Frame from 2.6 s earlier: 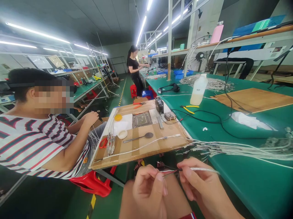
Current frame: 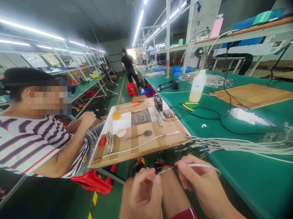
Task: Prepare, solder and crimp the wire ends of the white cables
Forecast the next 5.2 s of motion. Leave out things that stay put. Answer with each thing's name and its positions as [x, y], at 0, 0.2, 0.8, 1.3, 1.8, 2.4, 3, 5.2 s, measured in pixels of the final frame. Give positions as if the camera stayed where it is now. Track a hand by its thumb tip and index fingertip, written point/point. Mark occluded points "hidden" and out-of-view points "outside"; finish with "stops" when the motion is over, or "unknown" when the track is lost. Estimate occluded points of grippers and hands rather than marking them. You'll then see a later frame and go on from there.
white cable with stripped wire ends: [194, 165] [194, 165] [194, 164] [193, 163] [192, 163] [188, 165] [192, 163] [194, 165]
left hand: [156, 177]/[153, 173] [158, 178]/[156, 176] [157, 177]/[154, 170] [161, 179]/[161, 176] [154, 174]/[161, 170] [159, 177]/[167, 180] [151, 180]/[153, 175] [153, 178]/[151, 173]
right hand: [176, 163]/[182, 177] [175, 164]/[181, 177] [175, 160]/[182, 180] [175, 160]/[184, 183] [175, 159]/[182, 181] [173, 161]/[179, 183] [177, 160]/[183, 181] [176, 162]/[179, 177]

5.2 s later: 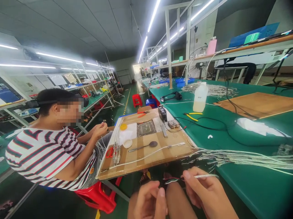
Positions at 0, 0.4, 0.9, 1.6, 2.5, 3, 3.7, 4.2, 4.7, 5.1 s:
white cable with stripped wire ends: [200, 176] [200, 175] [199, 176] [198, 179] [198, 179] [196, 181] [198, 178] stops
left hand: [159, 188]/[157, 183] [162, 187]/[161, 184] [159, 185]/[161, 185] [163, 187]/[162, 186] [164, 193]/[162, 192] [164, 191]/[167, 190] [155, 190]/[158, 186] [157, 189]/[161, 188] [160, 190]/[166, 189] [160, 190]/[169, 190]
right hand: [181, 172]/[186, 190] [183, 172]/[190, 192] [182, 171]/[189, 191] [180, 176]/[184, 188] [179, 175]/[181, 186] [178, 179]/[179, 186] [180, 176]/[186, 194] [180, 179]/[189, 199] [180, 173]/[188, 196] [179, 175]/[189, 200]

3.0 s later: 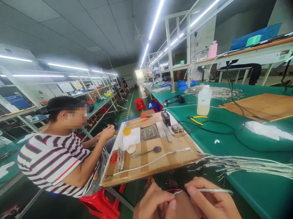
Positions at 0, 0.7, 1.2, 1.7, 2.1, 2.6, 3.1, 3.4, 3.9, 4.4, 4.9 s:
left hand: [170, 200]/[173, 199] [161, 199]/[163, 194] [162, 197]/[167, 196] [166, 199]/[172, 198] [166, 198]/[175, 199] [165, 201]/[166, 192] [163, 202]/[166, 194] [161, 200]/[166, 197] [160, 199]/[167, 203] [163, 199]/[170, 203] [166, 204]/[170, 200]
right hand: [185, 187]/[185, 194] [187, 184]/[193, 203] [186, 187]/[197, 210] [187, 181]/[196, 206] [185, 183]/[198, 211] [185, 184]/[198, 208] [185, 185]/[197, 208] [184, 188]/[197, 209] [186, 190]/[195, 208] [187, 188]/[197, 209] [188, 184]/[200, 214]

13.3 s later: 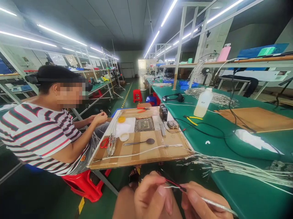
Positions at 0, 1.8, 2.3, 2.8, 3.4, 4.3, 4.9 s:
white cable with stripped wire ends: [206, 201] [185, 192] [186, 191] [184, 190] [184, 189] [182, 181] [152, 123]
left hand: [162, 189]/[165, 182] [167, 186]/[171, 184] [167, 180]/[170, 184] [167, 184]/[171, 182] [163, 186]/[163, 184] [158, 175]/[160, 160] unknown

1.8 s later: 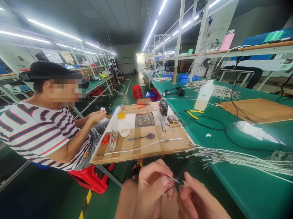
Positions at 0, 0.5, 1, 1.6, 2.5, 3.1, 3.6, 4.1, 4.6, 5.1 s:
white cable with stripped wire ends: [185, 184] [186, 182] [184, 182] [184, 181] [182, 173] [151, 118] [139, 111] [137, 114] [138, 119] [142, 121]
left hand: [167, 178]/[171, 177] [167, 173]/[169, 176] [167, 177]/[171, 174] [163, 179]/[163, 177] [158, 168]/[160, 154] unknown
right hand: [184, 174]/[194, 217] [185, 172]/[196, 214] [183, 172]/[196, 217] [183, 172]/[191, 211] [161, 174]/[166, 166] [138, 120]/[144, 127] [126, 114]/[137, 125] [125, 116]/[132, 129] [128, 121]/[131, 132] [132, 123]/[134, 132]

